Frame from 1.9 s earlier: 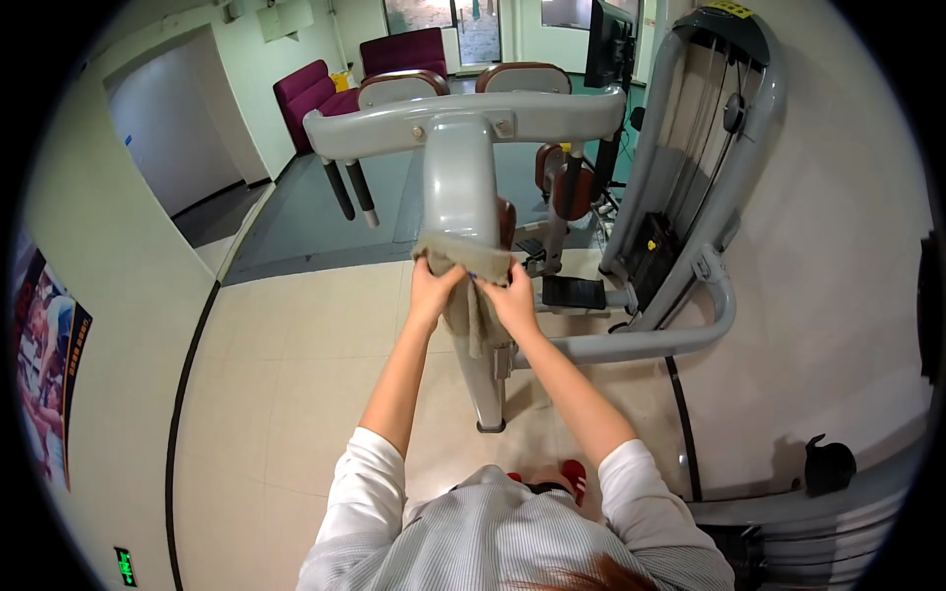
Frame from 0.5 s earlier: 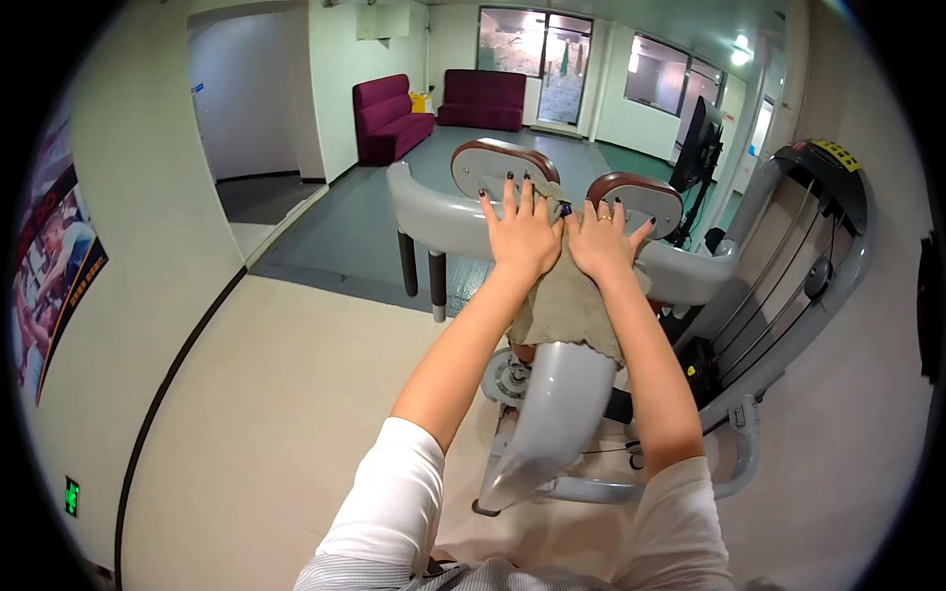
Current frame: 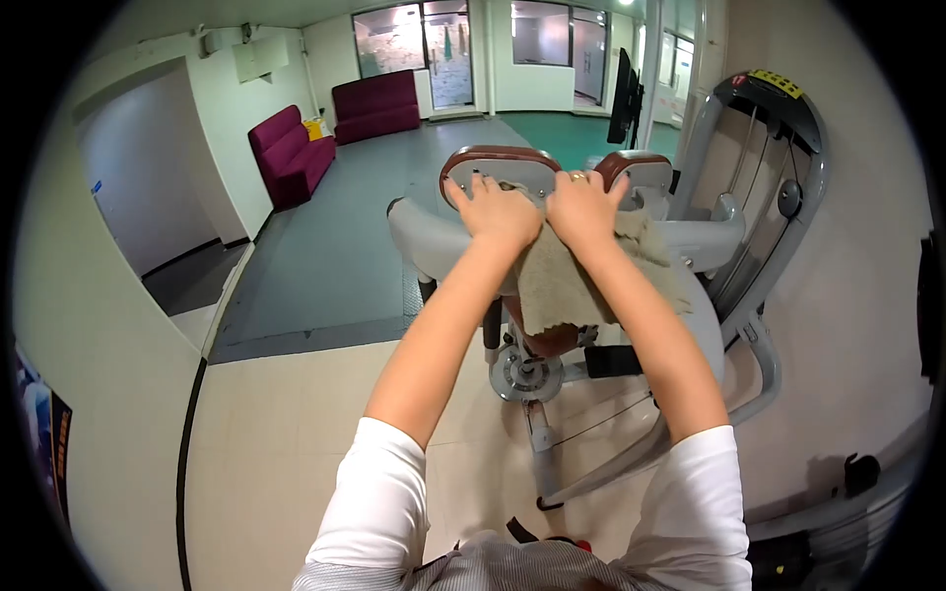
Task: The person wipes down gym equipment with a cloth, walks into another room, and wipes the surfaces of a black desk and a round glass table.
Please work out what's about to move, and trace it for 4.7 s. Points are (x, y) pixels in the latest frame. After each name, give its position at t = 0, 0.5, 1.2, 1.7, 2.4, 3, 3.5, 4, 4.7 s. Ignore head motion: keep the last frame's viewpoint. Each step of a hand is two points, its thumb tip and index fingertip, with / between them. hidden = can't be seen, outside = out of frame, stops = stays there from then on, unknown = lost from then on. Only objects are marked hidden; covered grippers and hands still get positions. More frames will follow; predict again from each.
grey-green cleaning cloth: (569, 273) (468, 260) (430, 244) (414, 256) (432, 299) (439, 303) (446, 291) (449, 329) (449, 330)
left hand: (521, 208)/(506, 201) (416, 196)/(404, 177) (409, 147)/(423, 134) (401, 215)/(418, 202) (408, 315)/(418, 291) (422, 304)/(442, 293) (439, 295)/(456, 281) (450, 334)/(461, 313) (445, 336)/(459, 317)
right hand: (561, 191)/(564, 187) (430, 212)/(443, 234) (399, 197)/(408, 213) (390, 218)/(398, 195) (434, 297)/(463, 291) (427, 307)/(457, 313) (434, 298)/(459, 291) (436, 329)/(455, 328) (436, 331)/(461, 330)

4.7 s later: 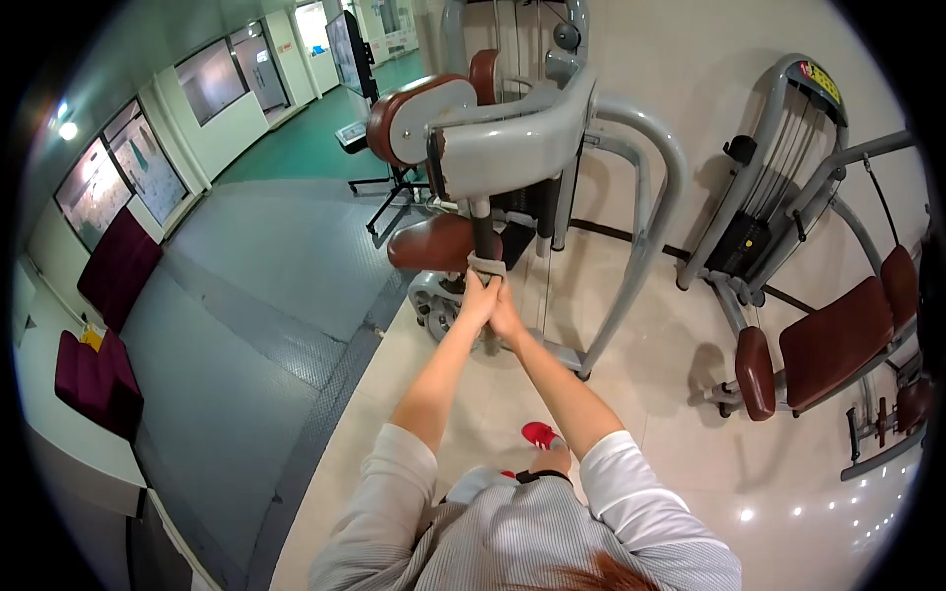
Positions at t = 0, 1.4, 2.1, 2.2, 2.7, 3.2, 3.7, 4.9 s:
grey-green cleaning cloth: (486, 273) (482, 261) (560, 205) (573, 196) (552, 190) (561, 176) (559, 177) (297, 380)
left hand: (498, 274)/(481, 256) (498, 265)/(483, 253) (545, 222)/(552, 208) (557, 201)/(556, 185) (547, 197)/(536, 189) (548, 187)/(542, 175) (549, 181)/(549, 169) (298, 400)/(298, 387)
right hand: (478, 285)/(487, 268) (491, 271)/(490, 257) (585, 220)/(574, 205) (606, 207)/(598, 190) (562, 192)/(547, 186) (573, 168)/(555, 168) (571, 163)/(547, 166) (305, 352)/(294, 356)

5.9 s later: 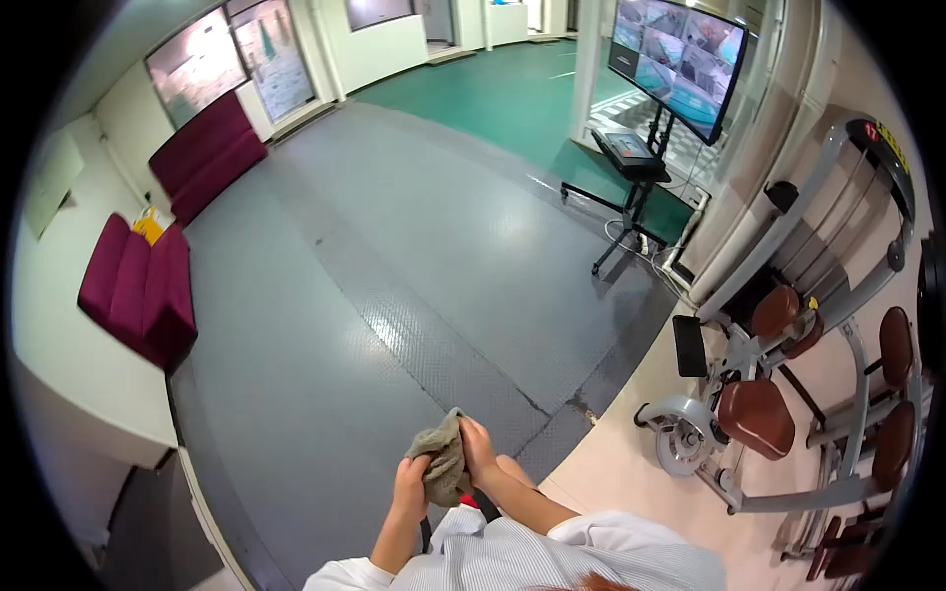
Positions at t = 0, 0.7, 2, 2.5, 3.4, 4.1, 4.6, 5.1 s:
grey-green cleaning cloth: (440, 457) (396, 187) (401, 67) (417, 47) (423, 36) (432, 31) (441, 26) (455, 20)
left hand: (428, 454)/(436, 445) (387, 184)/(387, 179) (396, 68)/(397, 69) (413, 47)/(414, 48) (422, 36)/(421, 37) (430, 30)/(430, 31) (439, 27)/(438, 27) (453, 20)/(453, 20)
right hand: (459, 417)/(445, 422) (412, 171)/(407, 180) (404, 63)/(404, 64) (425, 44)/(424, 44) (425, 35)/(426, 35) (436, 29)/(436, 30) (444, 25)/(443, 25) (458, 19)/(458, 19)

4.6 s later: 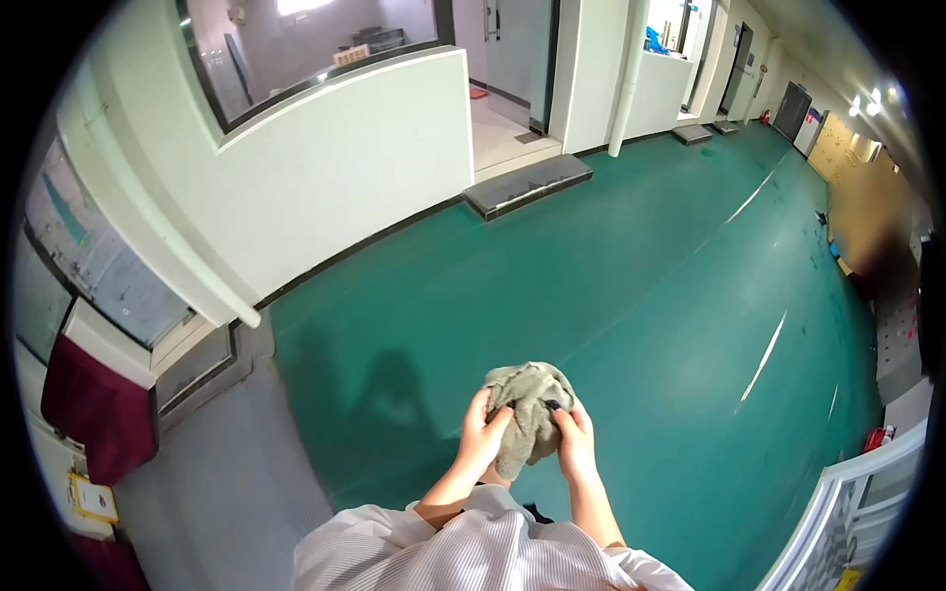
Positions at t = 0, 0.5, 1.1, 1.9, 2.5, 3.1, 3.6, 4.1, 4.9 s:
grey-green cleaning cloth: (526, 411) (621, 214) (571, 115) (546, 74) (502, 39) (467, 22) (460, 21) (445, 16) (411, 17)
left hand: (508, 407)/(502, 386) (612, 213)/(608, 204) (566, 120)/(560, 118) (542, 76)/(539, 82) (500, 38)/(497, 38) (463, 20)/(461, 22) (459, 23)/(454, 23) (443, 17)/(441, 18) (407, 16)/(406, 18)
right hand: (553, 408)/(549, 387) (638, 215)/(635, 208) (576, 114)/(574, 109) (548, 72)/(549, 72) (506, 41)/(504, 42) (469, 22)/(467, 24) (460, 19)/(460, 19) (446, 14)/(444, 16) (415, 16)/(414, 18)

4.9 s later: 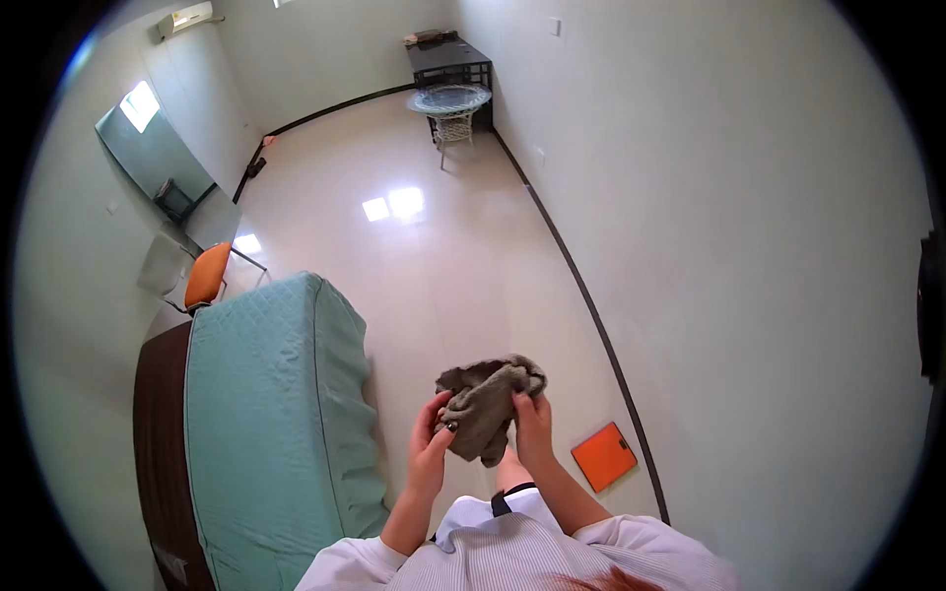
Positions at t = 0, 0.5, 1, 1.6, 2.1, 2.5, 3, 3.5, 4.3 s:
grey-green cleaning cloth: (486, 403) (388, 187) (355, 110) (343, 74) (349, 68) (368, 65) (391, 47) (419, 55) (436, 65)
left hand: (450, 427)/(447, 392) (357, 196)/(353, 189) (330, 118)/(327, 113) (318, 84)/(316, 81) (334, 70)/(337, 68) (353, 69)/(355, 66) (380, 49)/(383, 47) (410, 60)/(418, 58) (432, 66)/(438, 65)
right hand: (516, 388)/(506, 380) (421, 170)/(414, 176) (387, 96)/(386, 99) (365, 65)/(365, 66) (365, 66)/(367, 65) (380, 64)/(382, 64) (402, 45)/(403, 45) (417, 57)/(424, 53) (435, 67)/(443, 65)

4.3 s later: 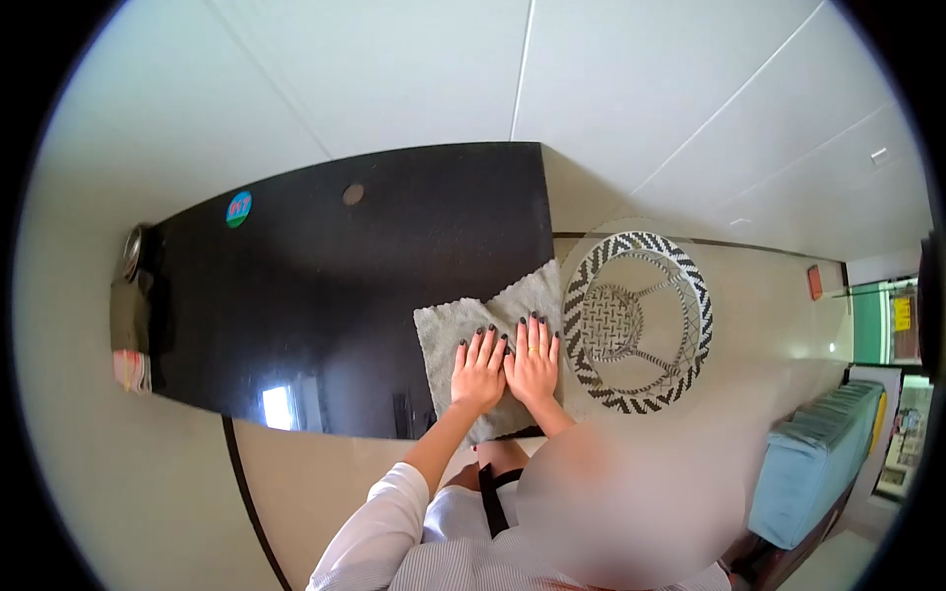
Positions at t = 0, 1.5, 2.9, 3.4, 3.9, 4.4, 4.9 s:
grey-green cleaning cloth: (491, 347) (490, 282) (446, 306) (449, 232) (449, 212) (449, 194) (407, 191)
left hand: (504, 367)/(501, 339) (494, 288)/(488, 255) (436, 312)/(437, 287) (441, 231)/(439, 212) unknown
right hand: (510, 355)/(524, 324) (508, 275)/(525, 250) (446, 303)/(459, 273) (449, 222)/(464, 197) unknown

